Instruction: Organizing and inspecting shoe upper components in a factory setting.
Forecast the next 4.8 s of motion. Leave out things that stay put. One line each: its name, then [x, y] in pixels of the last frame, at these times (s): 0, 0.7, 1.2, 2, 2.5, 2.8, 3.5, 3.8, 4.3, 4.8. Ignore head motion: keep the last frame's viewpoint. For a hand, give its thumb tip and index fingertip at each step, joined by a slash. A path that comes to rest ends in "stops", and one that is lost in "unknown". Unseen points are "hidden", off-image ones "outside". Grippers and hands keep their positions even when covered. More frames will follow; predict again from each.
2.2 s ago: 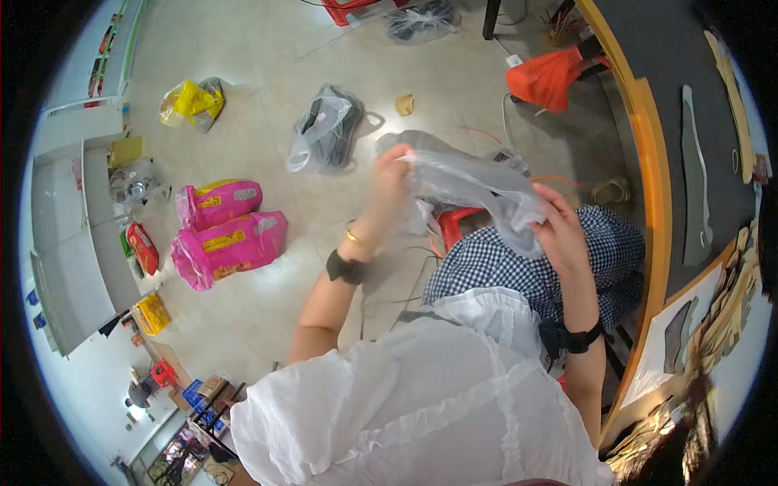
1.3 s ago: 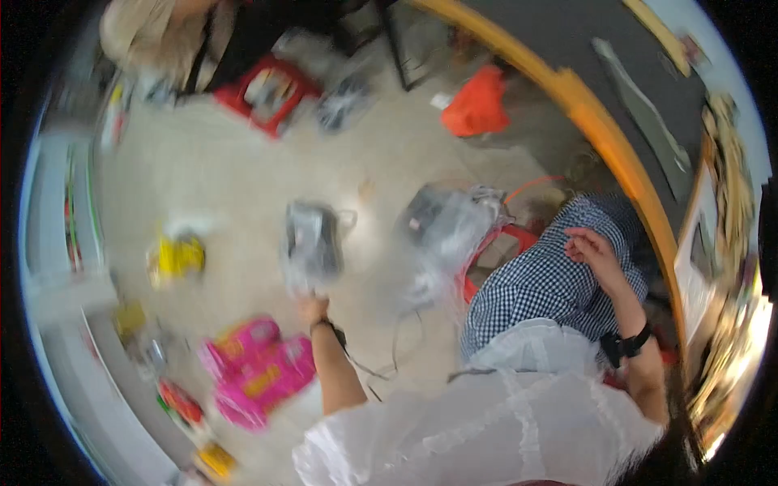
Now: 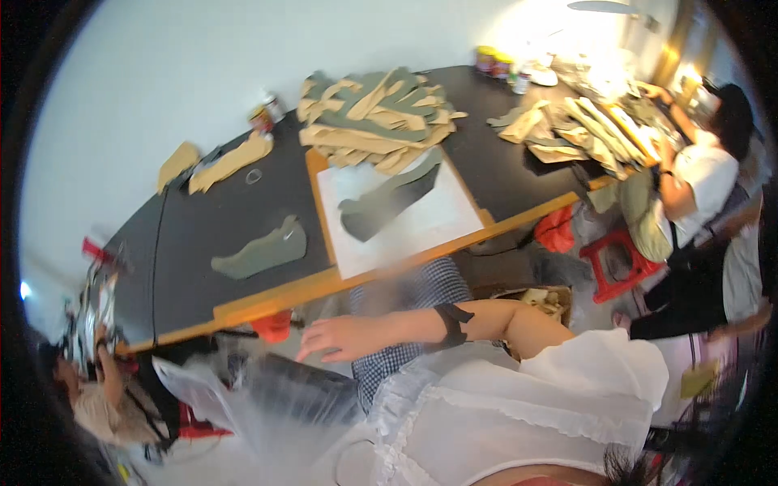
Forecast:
clear plastic bag with a bundle of dark pieces: [286, 401] [304, 445] [391, 339] [401, 308] [397, 298] [413, 286] [409, 293] [395, 302] [437, 285] [440, 330]
right hand: [328, 364]/[304, 361] [364, 401]/[314, 385] [436, 317]/[413, 287] [435, 325]/[410, 304] [441, 330]/[416, 296] [454, 312]/[435, 299] [443, 349]/[417, 332] [423, 330]/[403, 302] [519, 330]/[513, 319] [656, 395]/[650, 399]

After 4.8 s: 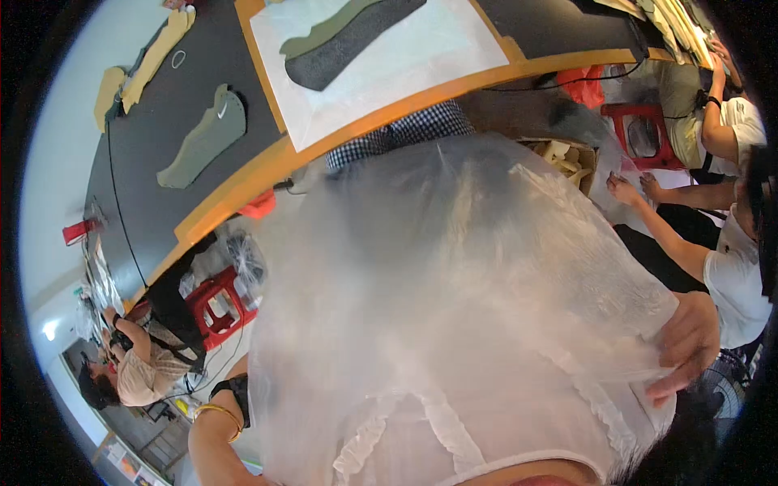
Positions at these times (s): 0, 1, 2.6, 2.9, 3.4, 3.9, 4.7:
clear plastic bag with a bundle of dark pieces: [444, 249] [535, 163] [496, 164] [589, 194] [645, 207] [658, 204] [658, 204]
black mesh shoe panel with green strip: [346, 34] [346, 34] [346, 34] [346, 34] [346, 34] [346, 34] [358, 51]
left hand: outside/[173, 479] [605, 400]/[644, 435] [245, 125]/[218, 58] [215, 127]/[217, 121] [211, 122]/[212, 111] [308, 98]/[293, 73] [321, 113]/[285, 64]
right hand: [673, 390]/[667, 388] [651, 476]/[654, 473] [567, 176]/[554, 152] [673, 202]/[661, 179] [725, 250]/[710, 217] [713, 219]/[723, 224] [438, 31]/outside

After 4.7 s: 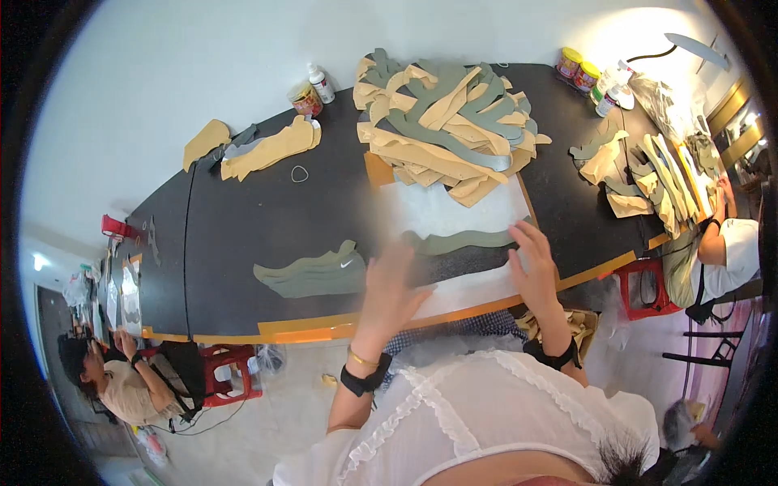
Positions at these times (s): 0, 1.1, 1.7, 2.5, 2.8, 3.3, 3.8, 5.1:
left hand: [423, 290]/[413, 250] [396, 280]/[395, 272] [396, 278]/[396, 270] [445, 288]/[442, 276] [446, 285]/[443, 276] [447, 287]/[445, 282] [445, 289]/[441, 285] [437, 277]/[435, 271]
right hand: [512, 252]/[509, 228] [556, 239]/[555, 222] [555, 240]/[556, 240] [471, 286]/[450, 278] [474, 286]/[453, 279] [477, 283]/[455, 281] [468, 286]/[450, 283] [461, 289]/[441, 269]

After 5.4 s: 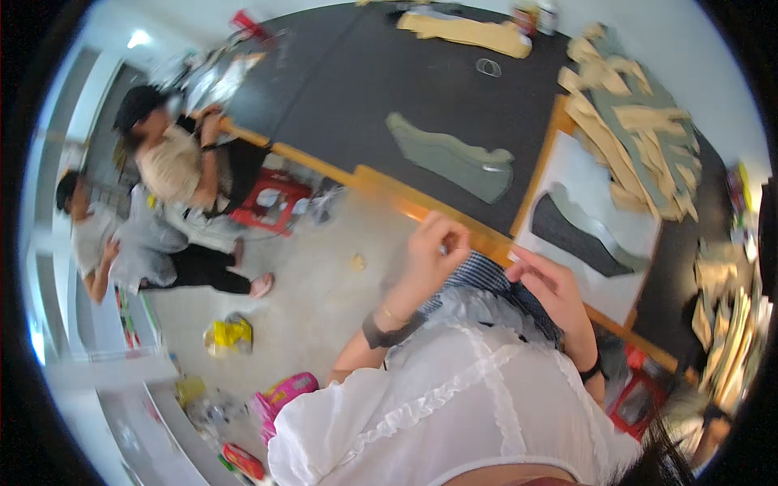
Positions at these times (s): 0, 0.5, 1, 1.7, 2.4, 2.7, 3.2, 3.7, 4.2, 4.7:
large clear plastic bag full of shoe pieces: [146, 245] [146, 245] [250, 309] [489, 326] [545, 339] [542, 333] stops
small bunch of tan and green strips: [713, 269] [713, 269] [713, 269] [713, 269] [713, 269] [704, 261] [714, 241] [731, 306] hidden hidden
second bunch of tan and green strips: [704, 320] [704, 320] [704, 320] [704, 320] [704, 320] [704, 320] [704, 320] [704, 320] [754, 300] hidden
left hand: [463, 245]/[460, 242] [210, 318]/[186, 367] [232, 326]/[232, 318] [416, 318]/[428, 306] [498, 359]/[527, 337] [479, 323]/[490, 308] [460, 299]/[466, 283] [479, 294]/[485, 281] [515, 323]/[533, 306] [509, 348]/[519, 339]
right hand: [524, 278]/[512, 250] [518, 258]/[506, 243] [505, 268]/[493, 259] [524, 353]/[549, 298] [594, 359]/[594, 349] [715, 276]/[718, 236] [730, 258]/[733, 228] [720, 327]/[744, 289] [736, 307]/[755, 292] unknown

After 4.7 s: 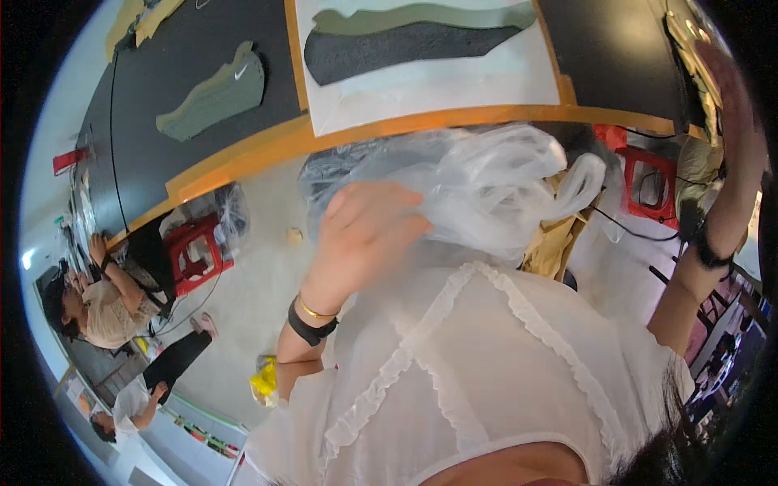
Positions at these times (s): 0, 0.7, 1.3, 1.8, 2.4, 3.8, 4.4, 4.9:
large clear plastic bag full of shoe pieces: [444, 194] [408, 214] [384, 206] [421, 204] [434, 185] [426, 189] [422, 199] [410, 182]
rubber-banded bundle of gray-green shoe pieces: hidden hidden hidden hidden [441, 221] [449, 227] [435, 245] [435, 259]
left hand: [418, 235]/[417, 217] [387, 316]/[375, 282] [422, 324]/[417, 299] [395, 257]/[392, 245] [404, 252]/[413, 210] [421, 254]/[426, 213] [381, 252]/[370, 225] [375, 269]/[380, 244]

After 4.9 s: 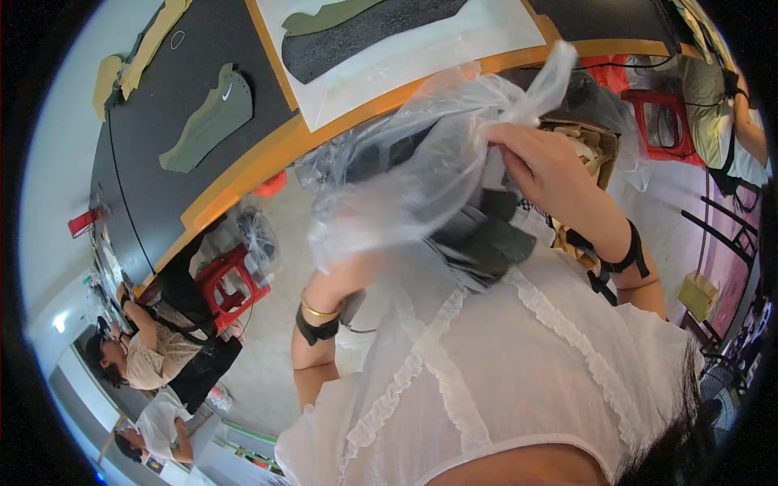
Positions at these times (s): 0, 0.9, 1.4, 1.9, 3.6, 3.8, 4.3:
large clear plastic bag full of shoe pieces: [419, 164] [435, 196] stops
green shoe upper with white swoosh: [210, 123] [210, 123] [210, 123] [210, 123] [207, 139] [199, 142] [183, 131]
rubber-banded bundle of gray-green shoe pieces: [456, 231] [328, 122] [545, 55] [465, 64] [468, 79] [443, 80] [415, 72]
left hand: [395, 253]/[395, 227] [375, 156]/[347, 116] [460, 265]/[301, 82] [392, 159]/[336, 110] [269, 103]/[246, 90] [254, 108]/[233, 96] [318, 137]/[306, 119]
right hand: [504, 155]/[483, 139] [416, 222]/[389, 118] [639, 56]/outside [589, 87]/outside [483, 51]/[476, 11] [468, 47]/[456, 7] [463, 54]/[448, 4]

